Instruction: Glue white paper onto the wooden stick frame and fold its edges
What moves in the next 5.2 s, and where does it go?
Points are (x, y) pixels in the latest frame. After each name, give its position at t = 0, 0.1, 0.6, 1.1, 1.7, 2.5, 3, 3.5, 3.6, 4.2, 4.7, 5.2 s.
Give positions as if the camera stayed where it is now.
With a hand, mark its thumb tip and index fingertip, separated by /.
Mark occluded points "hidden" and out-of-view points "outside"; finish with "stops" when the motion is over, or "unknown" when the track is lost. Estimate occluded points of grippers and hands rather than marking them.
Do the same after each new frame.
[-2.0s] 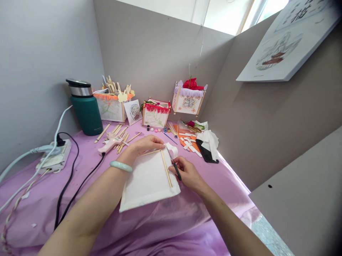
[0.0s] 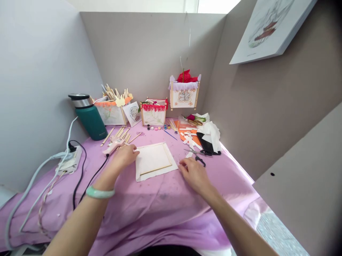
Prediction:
white paper-covered wooden stick frame: (155, 161) (154, 161) (153, 160) (151, 165) stops
pink hot glue gun: (114, 146) (114, 146) (114, 146) (114, 146) (114, 146) (114, 145) (164, 167) (176, 176) (169, 176) (156, 184) (154, 184) (148, 184)
left hand: (138, 150)/(136, 149) (136, 157)/(134, 155) (140, 179)/(140, 180) (129, 182)/(132, 180) (133, 187)/(135, 183) (114, 151)/(109, 151) (155, 190)/(152, 184) (137, 182)/(134, 178) (135, 182)/(133, 179) (132, 180)/(132, 181) (129, 178)/(130, 178) (128, 178)/(129, 179)
right hand: (181, 166)/(180, 168) (180, 165)/(181, 167) (177, 168)/(177, 169) (177, 178)/(178, 181) (173, 186)/(173, 181) (176, 181)/(176, 178) (164, 193)/(159, 182) (164, 185)/(161, 180) (160, 186)/(157, 178) (147, 191)/(145, 193) (144, 192)/(142, 196) (140, 189)/(141, 206)

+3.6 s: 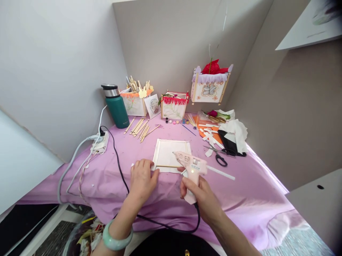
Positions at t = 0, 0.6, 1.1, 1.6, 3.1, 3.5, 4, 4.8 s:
pink hot glue gun: (192, 169) (177, 174) (175, 174) (170, 172) (177, 175) (184, 174) (186, 174) (207, 175)
right hand: (183, 176)/(178, 169) (169, 178)/(166, 181) (166, 179)/(163, 183) (162, 176)/(163, 191) (170, 179)/(167, 190) (177, 178)/(174, 185) (180, 177)/(175, 183) (201, 176)/(193, 185)

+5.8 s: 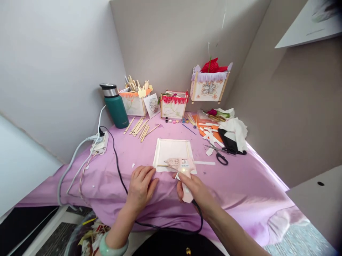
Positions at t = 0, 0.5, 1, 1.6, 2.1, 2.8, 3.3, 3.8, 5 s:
pink hot glue gun: (183, 170) (170, 170) (169, 170) (175, 170) (182, 171) (197, 174) (208, 176) (212, 178) (182, 155)
left hand: (155, 179)/(157, 170) (155, 179)/(157, 170) (155, 178)/(156, 170) (155, 178)/(156, 169) (155, 178)/(156, 170) (155, 178)/(156, 170) (155, 178)/(156, 170) (155, 178)/(157, 170) (188, 180)/(189, 176)
right hand: (178, 171)/(173, 178) (165, 172)/(162, 181) (164, 172)/(162, 182) (169, 172)/(168, 183) (176, 172)/(176, 184) (192, 174)/(191, 187) (202, 175)/(200, 188) (206, 176)/(204, 189) (190, 161)/(176, 162)

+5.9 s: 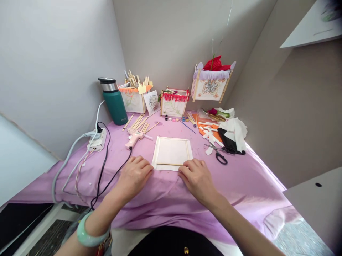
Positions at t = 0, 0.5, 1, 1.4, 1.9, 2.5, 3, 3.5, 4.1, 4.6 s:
left hand: (151, 168)/(152, 169) (153, 168)/(151, 172) (151, 165)/(154, 165) (151, 163)/(154, 163) (152, 160)/(153, 161) (153, 157)/(155, 157) (164, 168)/(166, 165) (167, 171)/(168, 164) (167, 169)/(168, 164) (165, 167)/(166, 159)
right hand: (179, 171)/(181, 172) (178, 170)/(181, 174) (167, 172)/(168, 162) (158, 169)/(153, 152) (162, 160)/(161, 161) (163, 158)/(161, 160) (176, 149)/(173, 151) (189, 159)/(189, 160) (181, 168)/(180, 166) (197, 160)/(192, 157)

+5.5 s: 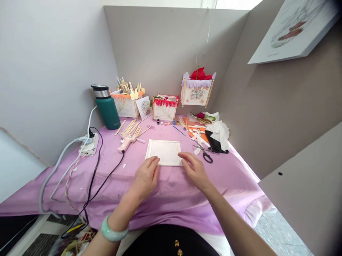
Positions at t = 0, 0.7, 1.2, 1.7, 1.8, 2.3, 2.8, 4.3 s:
black-handled scissors: (205, 153) (205, 153) (207, 153) (207, 155) (208, 156) (213, 164) (204, 169) (203, 156)
left hand: (159, 167)/(163, 160) (154, 149)/(157, 147) (152, 139)/(152, 140) (151, 148)/(150, 147) (148, 149)/(149, 148) (176, 159)/(177, 157) (179, 157)/(180, 159) (171, 153)/(173, 153)
right hand: (182, 161)/(176, 156) (201, 155)/(198, 152) (212, 152)/(210, 153) (212, 158)/(210, 156) (215, 160)/(213, 159) (215, 169)/(211, 164) (210, 174)/(205, 168) (206, 162)/(204, 158)

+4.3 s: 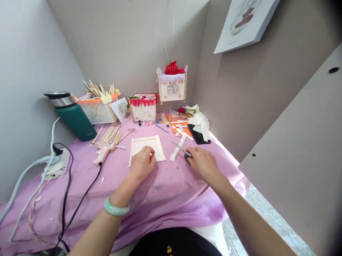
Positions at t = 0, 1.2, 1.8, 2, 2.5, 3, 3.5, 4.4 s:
black-handled scissors: (185, 152) (193, 152) stops
pink hot glue gun: (105, 151) (105, 151) (105, 151) (105, 151) (105, 151) (104, 149) (105, 146) (146, 161)
left hand: (153, 156)/(155, 155) (163, 164)/(163, 162) (162, 164)/(162, 160) (161, 164)/(160, 159) (162, 163)/(161, 162) (108, 153)/(101, 152) (104, 153)/(99, 148) (142, 168)/(143, 166)
right hand: (189, 157)/(186, 154) (169, 160)/(166, 160) (165, 157)/(163, 159) (169, 155)/(164, 154) (167, 155)/(165, 156) (167, 152)/(166, 154) (166, 154)/(165, 156) (168, 151)/(167, 154)

